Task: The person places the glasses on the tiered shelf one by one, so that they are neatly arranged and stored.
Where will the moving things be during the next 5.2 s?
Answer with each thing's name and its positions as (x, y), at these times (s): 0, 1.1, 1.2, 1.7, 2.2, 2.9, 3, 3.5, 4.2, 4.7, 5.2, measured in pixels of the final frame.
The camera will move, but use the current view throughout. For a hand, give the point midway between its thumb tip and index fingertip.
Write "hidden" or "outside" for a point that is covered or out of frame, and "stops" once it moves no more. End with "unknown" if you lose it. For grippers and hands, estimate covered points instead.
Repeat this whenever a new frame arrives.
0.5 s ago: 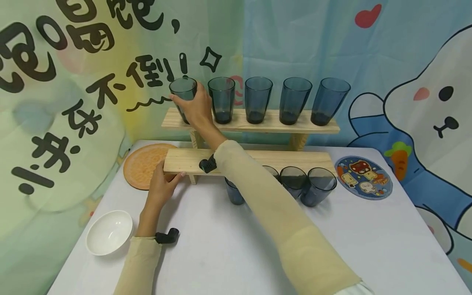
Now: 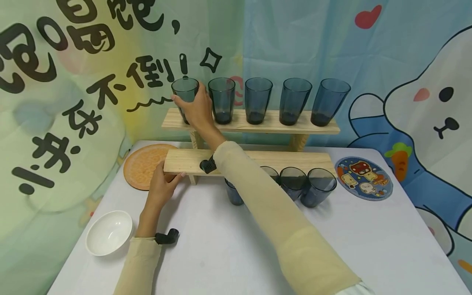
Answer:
short blue glass: (319, 186) (319, 186) (319, 186) (319, 186) (320, 187) (320, 187) (320, 188) (331, 174) (329, 151) stops
right hand: (194, 88) (231, 125) (255, 124) (329, 161) (323, 178) (321, 180) (321, 180) (338, 163) (334, 141) (332, 141) (346, 134)

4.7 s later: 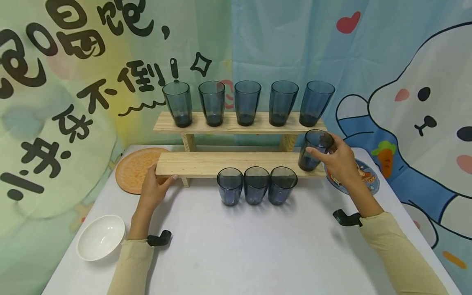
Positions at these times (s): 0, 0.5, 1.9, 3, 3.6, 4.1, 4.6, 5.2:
short blue glass: (282, 185) (282, 185) (282, 185) (284, 181) (284, 157) (279, 151) stops
right hand: (320, 140) (332, 133) (286, 176) (289, 172) (289, 147) (282, 139) (283, 139) (287, 137)

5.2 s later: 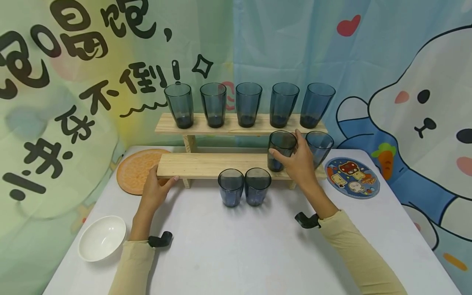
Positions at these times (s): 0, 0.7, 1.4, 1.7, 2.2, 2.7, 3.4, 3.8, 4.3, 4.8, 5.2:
short blue glass: (257, 187) (257, 187) (257, 186) (257, 186) (257, 186) (261, 171) (244, 149) (241, 149) stops
right hand: (288, 139) (269, 167) (261, 176) (260, 178) (261, 177) (265, 163) (248, 139) (245, 138) (243, 139) (244, 139) (250, 144)

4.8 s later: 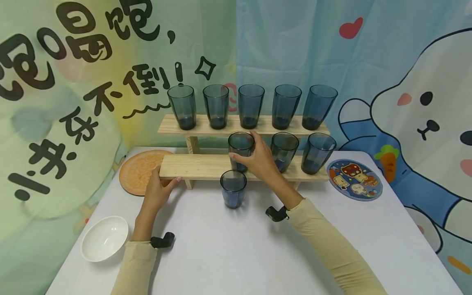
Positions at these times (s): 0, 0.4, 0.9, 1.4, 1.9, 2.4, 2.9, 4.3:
short blue glass: (234, 189) (234, 189) (234, 189) (233, 188) (233, 187) (231, 187) (217, 180) (198, 153)
right hand: (247, 140) (252, 145) (241, 176) (238, 180) (236, 179) (236, 179) (222, 172) (201, 144)

